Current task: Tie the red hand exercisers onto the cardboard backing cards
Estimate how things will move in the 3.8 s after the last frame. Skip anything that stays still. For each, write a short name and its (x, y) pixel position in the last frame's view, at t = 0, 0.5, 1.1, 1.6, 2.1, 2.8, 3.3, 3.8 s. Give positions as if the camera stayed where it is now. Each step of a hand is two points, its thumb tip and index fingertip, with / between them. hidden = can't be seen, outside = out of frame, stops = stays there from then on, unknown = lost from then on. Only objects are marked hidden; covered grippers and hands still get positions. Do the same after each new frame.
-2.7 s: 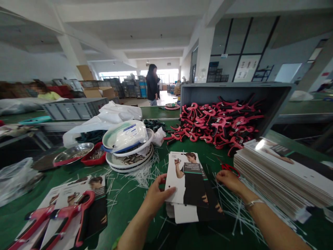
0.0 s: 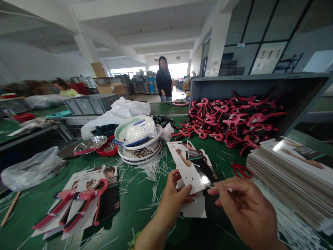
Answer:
printed cardboard backing card: (192, 167) (192, 168) (193, 171) (192, 168) (195, 168) (199, 163) (196, 166) (184, 171)
white zip tie: (216, 187) (206, 178) (202, 180) (196, 180) (192, 178) (205, 182) (205, 183) (182, 182)
white zip tie: (188, 153) (188, 152) (190, 157) (189, 152) (196, 150) (194, 147) (191, 149) (184, 152)
left hand: (193, 183)/(182, 171) (191, 185)/(180, 173) (185, 183)/(186, 179) (179, 179)/(178, 178) (187, 177)/(189, 181) (206, 174)/(202, 182) (205, 172)/(201, 178) (179, 182)/(175, 175)
right hand: (220, 191)/(224, 189) (214, 170)/(219, 175) (208, 178)/(209, 178) (208, 181)/(205, 183) (201, 193)/(201, 173) (214, 177)/(207, 167) (212, 181)/(205, 171) (206, 192)/(191, 178)

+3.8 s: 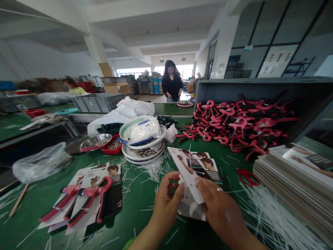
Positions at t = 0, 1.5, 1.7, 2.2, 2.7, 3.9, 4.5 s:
printed cardboard backing card: (189, 174) (201, 180) (201, 181) (203, 187) (200, 182) stops
white zip tie: (187, 185) (196, 192) (199, 193) (198, 197) (201, 197) hidden hidden
white zip tie: (190, 154) hidden hidden hidden hidden hidden (199, 165)
red and black hand exerciser: hidden hidden hidden hidden (242, 127) (201, 178) (203, 178)
left hand: (185, 185)/(180, 177) (186, 185)/(182, 176) (187, 185)/(183, 175) (185, 181)/(183, 184) (189, 187)/(185, 182) (179, 172)/(180, 170) (204, 162)/(205, 163)
right hand: (211, 197)/(196, 182) (215, 169)/(209, 164) (202, 178)/(196, 175) (233, 141)/(233, 137) (236, 126)/(237, 126) (208, 179)/(203, 171) (203, 170)/(201, 174)

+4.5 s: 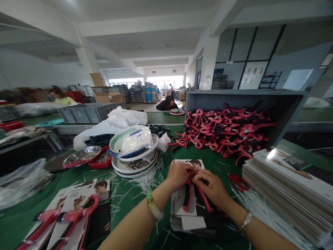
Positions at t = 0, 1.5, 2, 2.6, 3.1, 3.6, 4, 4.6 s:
white zip tie: hidden hidden hidden hidden hidden (187, 201) (183, 193) (183, 192)
white zip tie: (191, 174) (192, 175) (192, 173) (194, 180) (193, 182) hidden hidden hidden
left hand: (195, 171)/(196, 171) (191, 181)/(197, 176) (193, 173)/(196, 175) (191, 183)/(190, 177) (189, 182)/(187, 175) (175, 197)/(175, 199) (177, 195)/(180, 193) (176, 195)/(182, 191)
right hand: (194, 179)/(193, 183) (191, 178)/(195, 183) (192, 177)/(190, 177) (196, 186)/(193, 190) (200, 197)/(198, 202) (203, 212)/(197, 208) (189, 192)/(185, 190) (187, 192)/(184, 182)

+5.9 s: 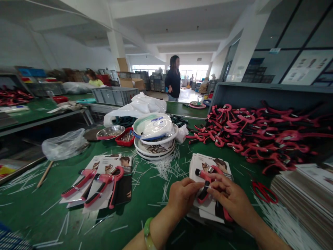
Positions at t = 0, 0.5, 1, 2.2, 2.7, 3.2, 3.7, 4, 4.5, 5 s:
printed cardboard backing card: (212, 187) (212, 187) (212, 187) (215, 190) (211, 182) (213, 180) stops
red and black hand exerciser: (212, 184) (212, 184) (212, 184) (216, 185) (210, 175) (209, 176) (211, 176) (212, 177) (215, 178) (216, 177)
red-handled scissors: (262, 191) (262, 191) (262, 191) (262, 191) (262, 191) (254, 192) (245, 193) (229, 181) (230, 182) (227, 182)
left hand: (197, 188)/(204, 185) (201, 188)/(205, 184) (207, 189)/(207, 190) (205, 191)/(200, 186) (201, 180)/(197, 178) (202, 182)/(200, 175) (208, 174)/(208, 179) (210, 174)/(208, 179) (211, 175)/(210, 180) (212, 176)/(211, 180)
right hand: (209, 189)/(206, 177) (204, 188)/(201, 179) (212, 190)/(208, 192) (214, 203)/(208, 209) (212, 191)/(209, 196) unknown

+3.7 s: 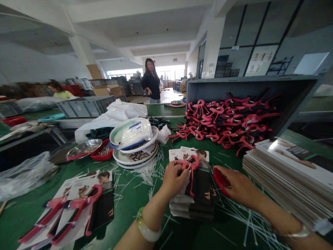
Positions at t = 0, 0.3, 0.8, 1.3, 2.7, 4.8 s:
printed cardboard backing card: (191, 176) (191, 176) (191, 176) (191, 176) (192, 176) (74, 194)
red and black hand exerciser: (189, 172) (189, 172) (190, 172) (191, 172) (190, 172) (68, 197)
red-handled scissors: (220, 179) (205, 171) (206, 172) (204, 173) (202, 179) (233, 166)
left hand: (186, 170)/(187, 175) (187, 170)/(186, 175) (188, 171)/(188, 176) (189, 171)/(189, 175) (179, 179)/(178, 174) (132, 184)/(132, 181)
right hand: (221, 183)/(213, 170) (215, 174)/(202, 166) (211, 175)/(200, 166) (207, 177)/(200, 167) (202, 190)/(206, 182) (228, 188)/(224, 187)

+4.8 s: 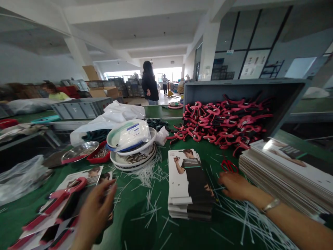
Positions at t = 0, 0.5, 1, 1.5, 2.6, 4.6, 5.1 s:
printed cardboard backing card: (188, 176) (185, 172) (187, 172) (188, 170) (192, 176) hidden (165, 167)
white zip tie: hidden hidden hidden (212, 174) (204, 178) (176, 160) (169, 164)
left hand: (130, 186)/(130, 183) (175, 176)/(171, 176) (180, 180)/(176, 176) (180, 181)/(177, 176) (189, 185)/(181, 166) unknown
right hand: (225, 188)/(221, 187) (229, 182)/(226, 184) (219, 182)/(219, 180) (210, 174)/(211, 172) (217, 184)/(211, 180) (186, 166)/(183, 172) (179, 167)/(176, 171)

